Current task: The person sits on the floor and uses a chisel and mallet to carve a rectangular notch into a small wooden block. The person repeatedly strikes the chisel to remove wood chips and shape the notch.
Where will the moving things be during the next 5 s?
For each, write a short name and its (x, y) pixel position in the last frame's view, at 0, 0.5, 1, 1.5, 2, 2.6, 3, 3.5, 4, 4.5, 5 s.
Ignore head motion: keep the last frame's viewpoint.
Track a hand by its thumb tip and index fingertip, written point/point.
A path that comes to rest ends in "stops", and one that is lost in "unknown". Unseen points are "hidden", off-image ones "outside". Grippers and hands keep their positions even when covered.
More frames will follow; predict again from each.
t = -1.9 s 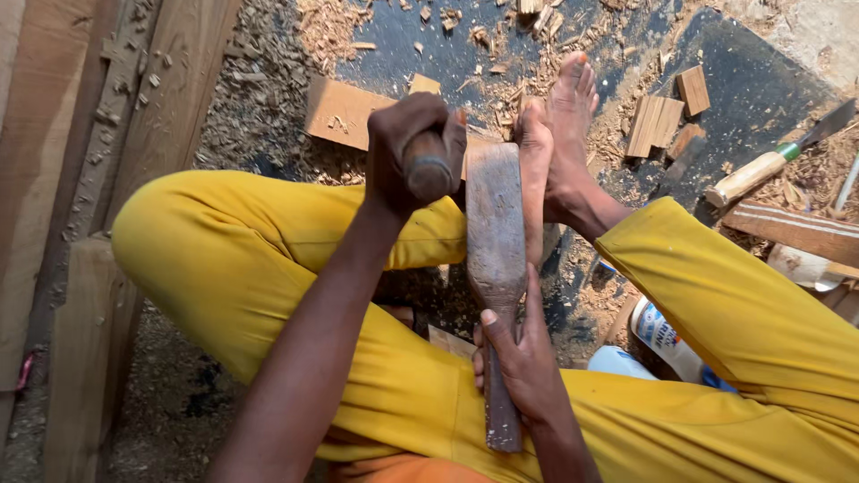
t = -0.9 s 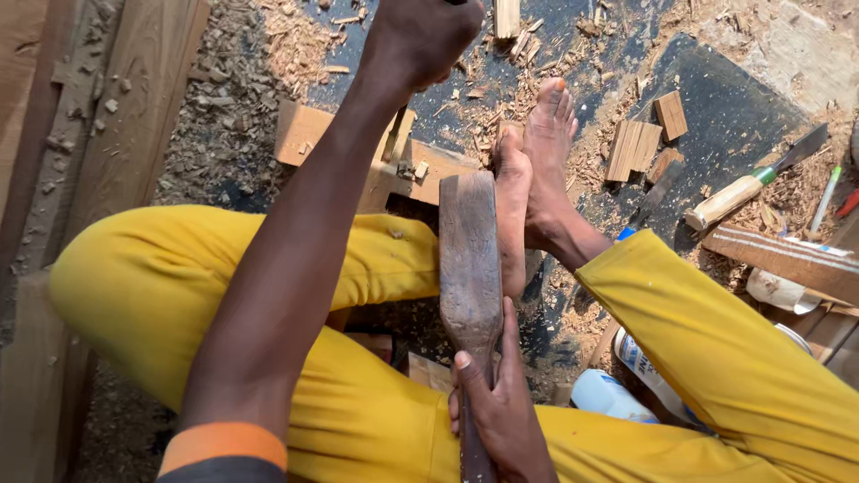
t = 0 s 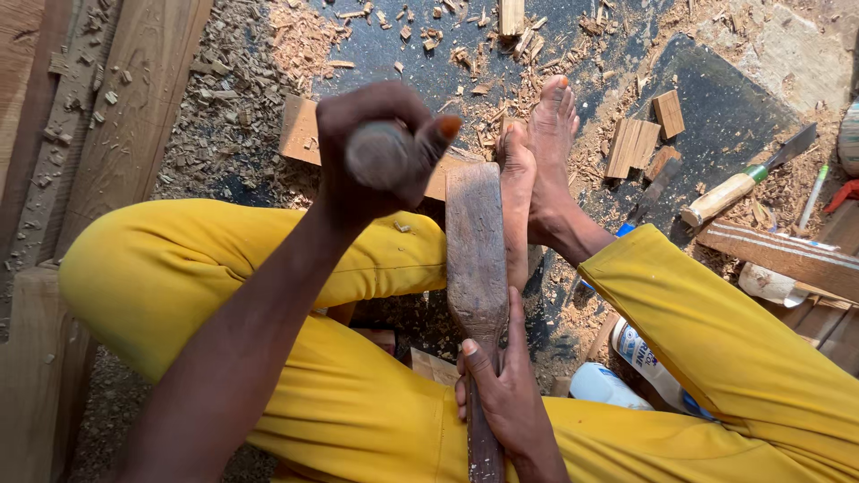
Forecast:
narrow chisel with dark wooden handle: (383, 150) (401, 172) (435, 44) (431, 59) (383, 56) (334, 80) (351, 84) (363, 100) (369, 122) (360, 110) (315, 93)
left hand: (442, 102)/(419, 121) (453, 138)/(431, 155) (466, 44)/(452, 71) outside/(469, 43) outside/(426, 25) (390, 42)/(363, 60) (417, 54)/(392, 82) (434, 76)/(406, 106) (450, 100)/(404, 125) (431, 89)/(413, 117) (396, 65)/(379, 92)
right hand: (464, 340)/(517, 289) (462, 348)/(512, 285) (458, 356)/(511, 293) (476, 348)/(523, 288) (479, 339)/(524, 290) (471, 353)/(522, 293) (468, 354)/(521, 296) (466, 355)/(520, 295) (469, 358)/(526, 301) (474, 353)/(530, 298) (517, 136)/(568, 80)

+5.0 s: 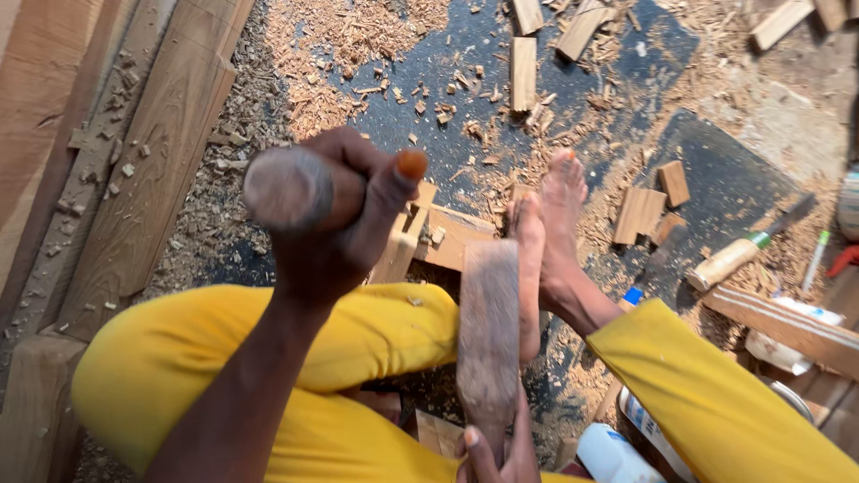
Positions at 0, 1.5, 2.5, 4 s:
wooden mallet: (489, 362) (754, 321) (552, 333) outside
narrow chisel with dark wooden handle: (329, 195) (448, 199) (452, 219) (433, 204)
left hand: (410, 169)/(391, 190) (485, 197)/(458, 210) (480, 227)/(461, 232) (467, 217)/(448, 224)
right hand: (516, 200)/(565, 151) (651, 439)/(796, 396) (531, 412)/(649, 308) (606, 415)/(757, 357)

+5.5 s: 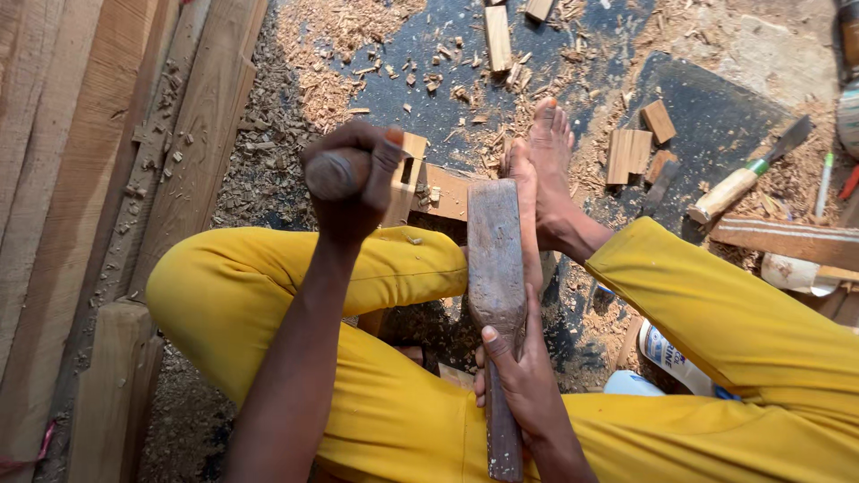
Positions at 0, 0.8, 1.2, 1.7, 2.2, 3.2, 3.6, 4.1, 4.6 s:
wooden mallet: (497, 295) (497, 279) (492, 306) (490, 298) (490, 294) (489, 293) (485, 283) stops
narrow chisel with dark wooden handle: (349, 174) (426, 192) (425, 114) (429, 91) (435, 58) (420, 137) (426, 145) (412, 154) (270, 95)
left hand: (397, 133)/(391, 157) (459, 158)/(442, 173) (445, 91)/(425, 109) unknown

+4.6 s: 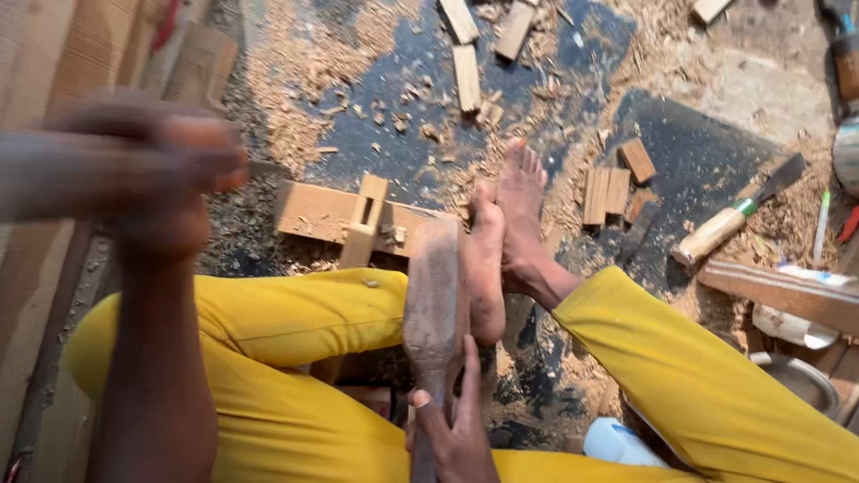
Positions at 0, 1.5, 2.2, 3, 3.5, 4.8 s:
narrow chisel with dark wooden handle: (148, 172) (347, 100) (315, 109) (530, 345) hidden hidden
left hand: (270, 160)/(270, 168) (333, 131)/(319, 105) (276, 118)/(273, 131) (498, 385)/(502, 397) (383, 182)/(372, 152) (351, 137)/(346, 127)
right hand: (423, 383)/(468, 337) (423, 387)/(473, 326) (409, 383)/(449, 315) (531, 331)/(514, 310) (465, 175)/(505, 125) (482, 194)/(521, 148)

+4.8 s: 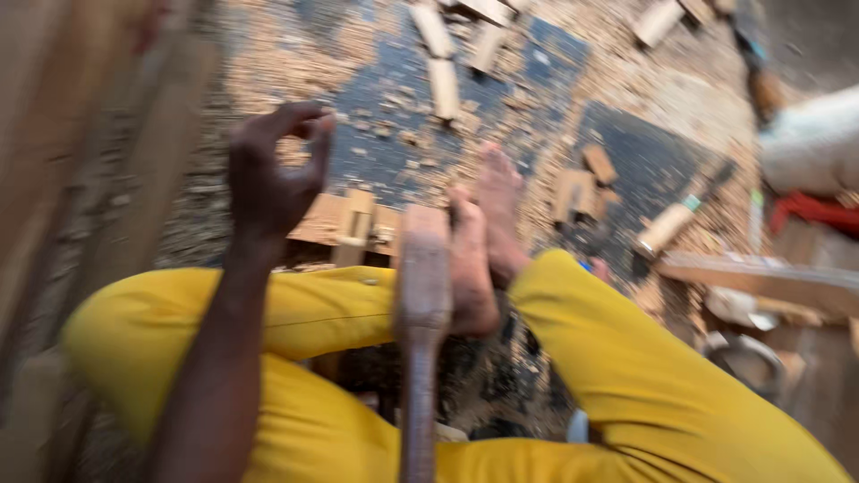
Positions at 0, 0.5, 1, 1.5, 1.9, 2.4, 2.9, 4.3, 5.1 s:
wooden mallet: (421, 309) (421, 309) (421, 309) (421, 309) (413, 268) (414, 273) (427, 280) (433, 285) (426, 287)
wide chisel with blue-ringed light handle: hidden hidden (648, 478) (414, 272) (367, 185) (315, 175) (320, 202) (325, 205) (312, 202)
left hand: (329, 122)/(324, 113) (286, 113)/(286, 112) (340, 221)/(344, 151) (422, 296)/(443, 253) (397, 214)/(412, 180) (361, 194)/(377, 171) (354, 213)/(372, 171) (370, 216)/(375, 162) (361, 213)/(369, 170)
right hand: (455, 185)/(488, 142) (454, 171)/(477, 142) (451, 186)/(461, 168) (459, 237)/(453, 216) (448, 206)/(490, 158) (394, 262)/(420, 215) (399, 242)/(436, 199) (411, 240)/(437, 204) (401, 252)/(428, 216)

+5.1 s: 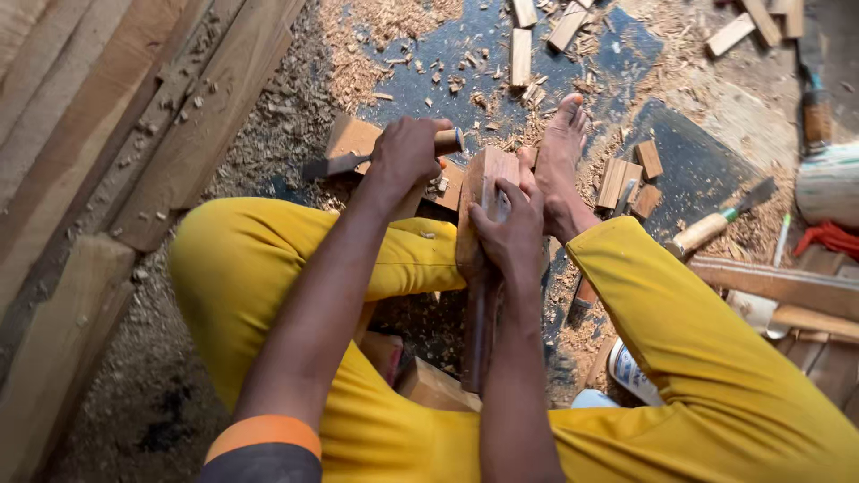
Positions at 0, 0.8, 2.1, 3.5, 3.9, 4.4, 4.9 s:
wooden mallet: (479, 252) (480, 249) (494, 229) (475, 248) stops
wide chisel with blue-ringed light handle: (392, 152) (400, 164) (418, 76) (508, 131) (516, 138) stops
left hand: (436, 170)/(451, 131) (447, 168)/(449, 126) (466, 76)/(447, 83) (540, 151)/(537, 114) (540, 160)/(540, 119) (538, 160)/(539, 127) (539, 156)/(538, 132)
right hand: (472, 210)/(501, 182) (458, 248)/(505, 192) (469, 259)/(533, 226) (466, 275)/(527, 240) stops

